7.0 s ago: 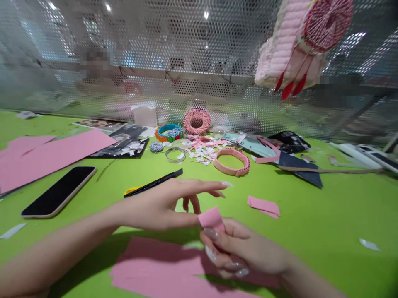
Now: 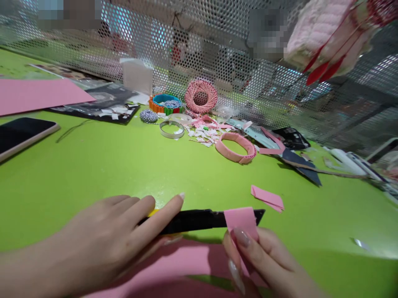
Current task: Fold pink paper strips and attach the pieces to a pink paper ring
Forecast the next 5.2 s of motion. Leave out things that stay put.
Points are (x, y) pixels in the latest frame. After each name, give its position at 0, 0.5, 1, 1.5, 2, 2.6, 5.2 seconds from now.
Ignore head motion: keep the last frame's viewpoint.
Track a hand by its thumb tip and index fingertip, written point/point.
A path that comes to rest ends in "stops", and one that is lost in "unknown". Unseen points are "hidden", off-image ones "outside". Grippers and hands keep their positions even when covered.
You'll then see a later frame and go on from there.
folded pink paper piece: (241, 229) (231, 234) (234, 230) (237, 229) (232, 233) (231, 229) (235, 209)
left hand: (166, 237)/(179, 204) (175, 243)/(182, 213) (170, 237)/(180, 205) (163, 231)/(178, 202) (164, 234)/(178, 208) (163, 227)/(178, 201) unknown
right hand: (227, 227)/(225, 277) (218, 230)/(221, 279) (220, 227)/(220, 273) (225, 225)/(224, 274) (217, 228)/(223, 277) (221, 225)/(225, 269) (235, 204)/(217, 228)

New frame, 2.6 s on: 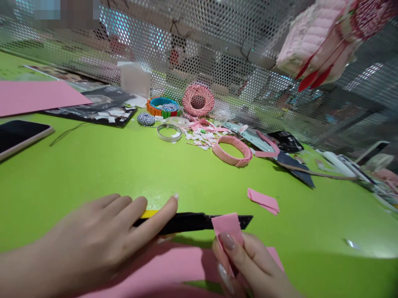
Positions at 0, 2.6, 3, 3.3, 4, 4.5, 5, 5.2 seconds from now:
yellow and black utility knife: (169, 223) hidden (116, 170) (122, 154) (120, 164) (123, 170) stops
folded pink paper piece: (228, 233) (228, 212) (230, 212) (229, 212) (242, 214) (256, 199) (265, 193) (263, 192)
right hand: (218, 229)/(223, 274) (231, 208)/(214, 232) (236, 209)/(215, 233) (233, 210)/(215, 233) (246, 212)/(226, 236) (256, 194)/(250, 225) (276, 188)/(273, 193) (277, 189)/(272, 194)

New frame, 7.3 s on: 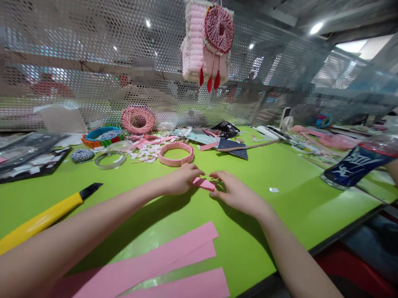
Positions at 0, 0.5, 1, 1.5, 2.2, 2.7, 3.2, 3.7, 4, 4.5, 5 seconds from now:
long pink paper strip: (157, 257) (157, 257) (163, 250) (167, 234) (161, 181) (169, 185) (179, 171) (177, 197) (178, 196) (183, 193) (180, 185)
left hand: (193, 181)/(204, 177) (153, 259)/(163, 219) (123, 266)/(139, 240) (126, 260)/(134, 248) (117, 250)/(130, 230) (120, 239)/(127, 208) (152, 173)/(146, 158) (145, 171)/(150, 174) (143, 174)/(159, 166) (142, 181)/(153, 182) (142, 180)/(141, 176)
right hand: (211, 190)/(209, 179) (199, 214)/(197, 199) (192, 241)/(181, 227) (191, 231)/(184, 232) (207, 168)/(196, 157) (214, 170)/(212, 154) (160, 191)/(164, 174) (141, 221)/(148, 207) (131, 231)/(131, 242) (144, 204)/(153, 237) (144, 208)/(159, 234)

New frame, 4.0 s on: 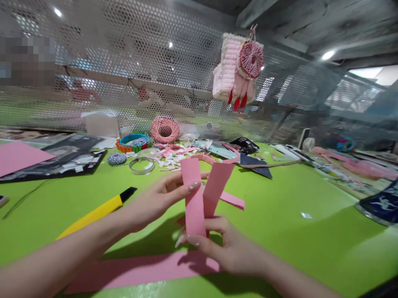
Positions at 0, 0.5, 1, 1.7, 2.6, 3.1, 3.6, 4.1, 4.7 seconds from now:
long pink paper strip: (199, 207) (202, 207) (199, 198) (190, 210) (197, 195) (197, 190) (199, 186) stops
left hand: (199, 184)/(207, 176) (196, 190)/(202, 192) (194, 189)/(191, 184) (184, 195)/(187, 187) (183, 186)/(188, 185) (181, 184)/(184, 182) (182, 183)/(183, 180) (181, 183)/(183, 179) (177, 181)/(185, 176)
right hand: (187, 239)/(180, 250) (193, 213)/(197, 248) (193, 216)/(203, 247) (196, 223)/(199, 252) (202, 197)/(203, 190) (207, 192)/(208, 190) (215, 182)/(215, 188) (219, 177)/(216, 188) (223, 176)/(225, 190)

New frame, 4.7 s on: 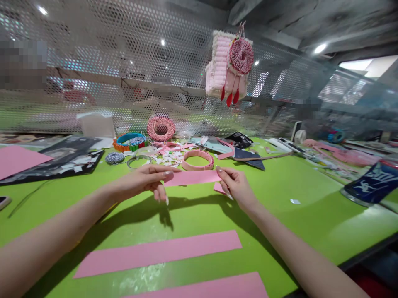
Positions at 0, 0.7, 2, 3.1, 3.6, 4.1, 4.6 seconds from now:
long pink paper strip: (193, 177) (192, 189) (186, 206) (184, 208) (182, 213) (187, 207) (192, 200)
left hand: (173, 175)/(181, 170) (174, 190)/(183, 194) (194, 201)/(195, 200) (192, 202)/(191, 201) (191, 204)/(189, 205) (196, 202)/(188, 218) (195, 200)/(185, 216)
right hand: (215, 167)/(218, 180) (207, 177)/(204, 187) (192, 201)/(184, 207) (194, 201)/(185, 201) (192, 204)/(183, 206) (196, 199)/(189, 202) (198, 193)/(193, 195)

